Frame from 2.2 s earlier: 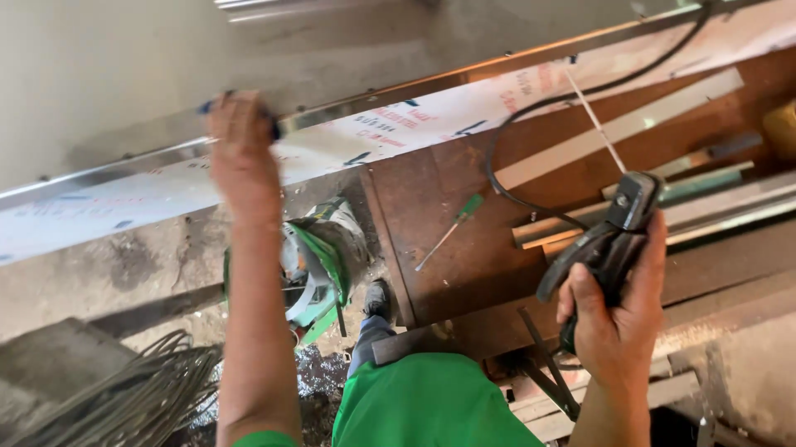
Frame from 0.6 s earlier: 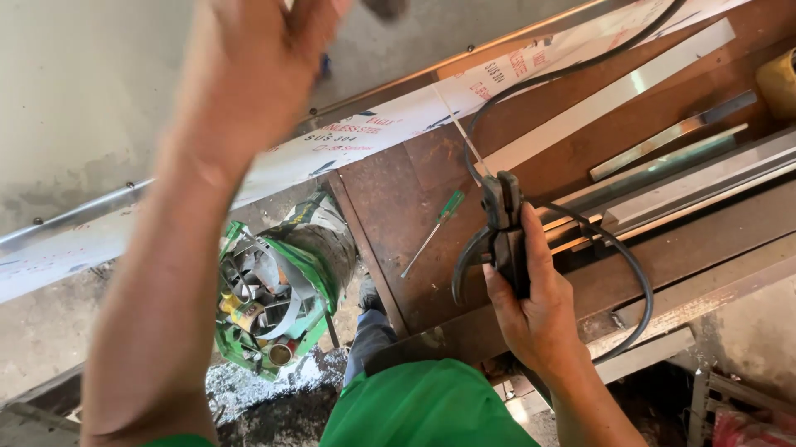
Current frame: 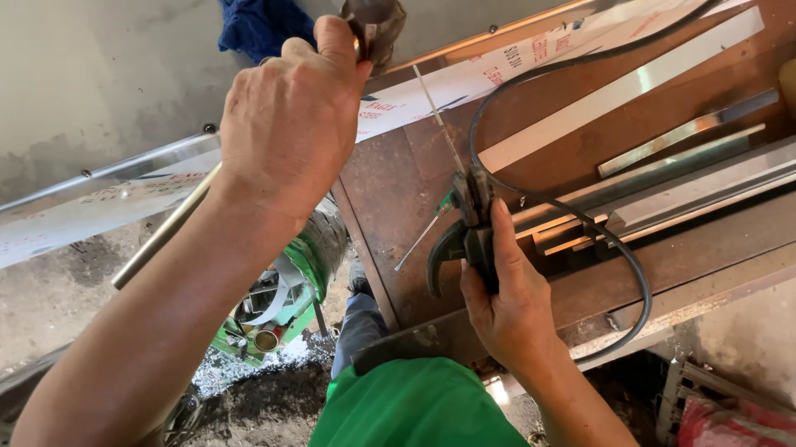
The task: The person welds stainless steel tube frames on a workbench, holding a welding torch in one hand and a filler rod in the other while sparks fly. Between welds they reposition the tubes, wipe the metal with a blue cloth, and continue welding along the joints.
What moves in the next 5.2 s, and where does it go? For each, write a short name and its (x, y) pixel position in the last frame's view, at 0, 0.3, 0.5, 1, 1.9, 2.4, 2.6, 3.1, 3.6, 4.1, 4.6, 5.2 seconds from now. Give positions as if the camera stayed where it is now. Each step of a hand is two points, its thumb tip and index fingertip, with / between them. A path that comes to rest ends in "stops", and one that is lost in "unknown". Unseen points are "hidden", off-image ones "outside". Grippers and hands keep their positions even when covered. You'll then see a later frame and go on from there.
black welding electrode holder: (478, 233) (475, 229) (470, 230) (471, 226) (486, 230) (547, 238) (560, 261) (606, 258) (626, 254) (612, 253) (606, 251) (644, 177)
steel-handled ball-peen hammer: (280, 124) (276, 120) (277, 116) (277, 114) (279, 119) (239, 105) (303, 126) (221, 84) (46, 76) outside stops
blue cloth: (265, 25) (265, 25) (265, 25) (265, 25) (265, 25) (265, 25) (265, 25) (265, 25) (265, 25) (424, 43) (435, 36) outside
thin welding rod: (439, 120) (440, 118) (434, 117) (436, 118) (448, 115) (522, 106) (540, 128) (604, 120) (641, 127) (625, 128) (618, 126) (651, 47)
left hand: (366, 63)/(323, 52) (366, 64)/(325, 37) (368, 65)/(323, 35) (342, 62)/(319, 43) (359, 67)/(314, 65) (300, 44)/(260, 37) (390, 67)/(348, 59) (292, 27)/outside (175, 14)/outside (420, 73)/(448, 27) (432, 56)/(451, 20) (475, 22)/outside
right hand: (470, 265)/(507, 204) (469, 263)/(505, 202) (466, 262)/(500, 202) (464, 260)/(499, 200) (476, 262)/(517, 205) (525, 270)/(594, 216) (527, 286)/(602, 235) (566, 283)/(651, 240) (582, 274)/(673, 232) (579, 274)/(668, 234) (574, 271)/(655, 233) (605, 208)/(700, 152)

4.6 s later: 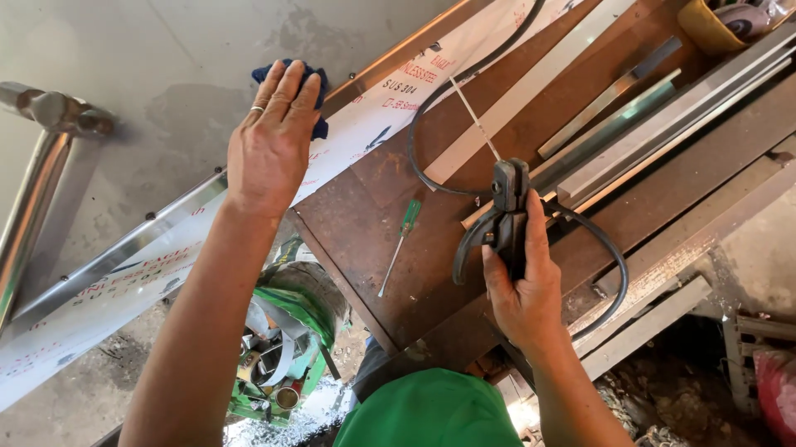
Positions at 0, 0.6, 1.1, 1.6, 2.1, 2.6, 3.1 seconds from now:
black welding electrode holder: (507, 223) (508, 152) (491, 146) (484, 149) (483, 147) (483, 145) (502, 152)
blue cloth: (292, 97) (317, 60) stops
thin welding rod: (475, 118) (468, 51) (455, 57) (448, 63) (449, 60) (451, 60) (468, 55)
left hand: (312, 109)/(313, 79) (332, 75)/(333, 36) (461, 183)/(455, 157) (452, 182)/(448, 157) (453, 181)/(449, 156) (452, 180)/(449, 155) (438, 162)/(425, 128)
right hand: (490, 249)/(538, 196) (492, 187)/(538, 119) (483, 188)/(521, 117) (476, 189)/(510, 121) (476, 188)/(512, 120) (474, 184)/(510, 117) (489, 185)/(528, 121)

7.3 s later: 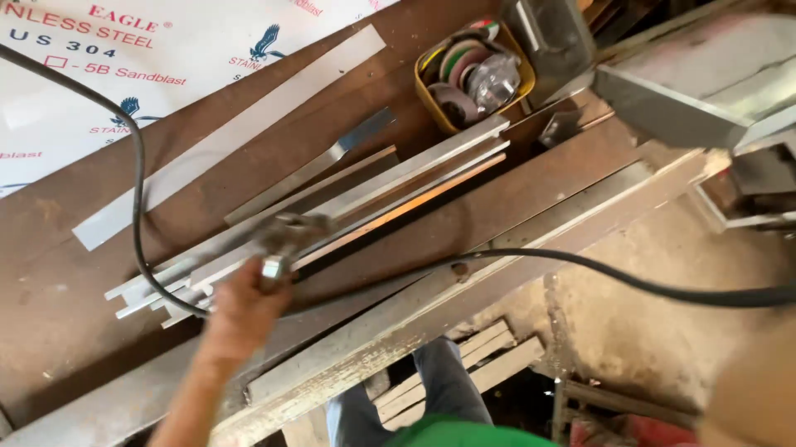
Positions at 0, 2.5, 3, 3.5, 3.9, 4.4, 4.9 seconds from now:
steel-handled ball-peen hammer: (276, 258) (221, 247) (33, 349) outside outside (326, 84) (420, 96)
black welding cable: (336, 298) (246, 172) (91, 274) outside outside outside outside
left hand: (275, 289)/(269, 270) (221, 235)/(205, 211) (22, 333)/outside unknown

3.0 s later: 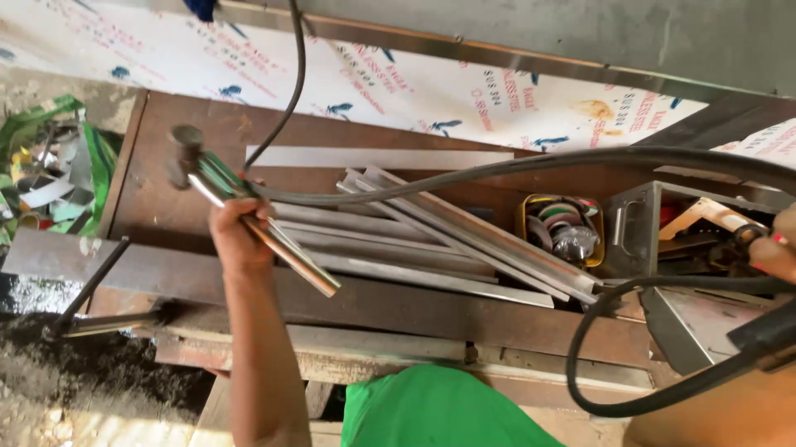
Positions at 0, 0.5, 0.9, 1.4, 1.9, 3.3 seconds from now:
black welding electrode holder: hidden hidden (783, 252) (747, 229) outside (674, 280)
steel-handled ball-peen hammer: (243, 211) outside (550, 22) (481, 183) (524, 224) (590, 210)
black welding cable: (311, 199) (785, 117) (741, 100) (756, 157) (756, 157) hidden
left hand: (249, 200)/(243, 174) outside outside (478, 203)/(478, 195) (543, 207)/(540, 209) (593, 219)/(579, 208)

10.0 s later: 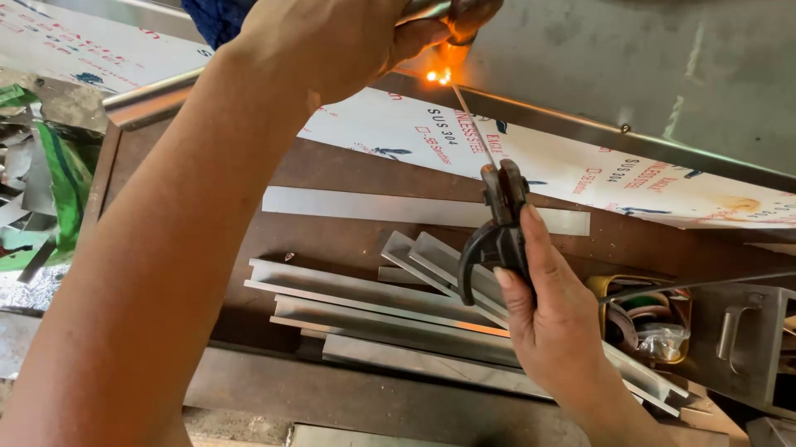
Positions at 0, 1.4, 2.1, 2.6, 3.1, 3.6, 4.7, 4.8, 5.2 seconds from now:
black welding electrode holder: (507, 226) (598, 256) (595, 268) (635, 289) (655, 292) (614, 279) (584, 251) stops
steel-handled ball-peen hammer: (323, 47) (335, 113) (359, 118) (196, 50) (453, 51) (449, 126) (431, 120) stops
blue cloth: (214, 17) (214, 17) (214, 17) outside (448, 55) (444, 45) stops
thin welding rod: (474, 124) (566, 141) (571, 158) (608, 169) (632, 168) (591, 172) (561, 152) stops
left hand: (460, 24)/(455, 16) (420, 77)/(362, 85) (445, 93)/(380, 96) (245, 5)/(203, 8) (471, 54)/(436, 45) (521, 101)/(470, 100) (497, 94)/(463, 90) stops
right hand: (500, 273)/(533, 214) (580, 304)/(635, 243) (577, 310)/(623, 253) (612, 331)/(671, 274) (629, 338)/(693, 282) (597, 325)/(646, 268) (568, 299)/(615, 239) stops

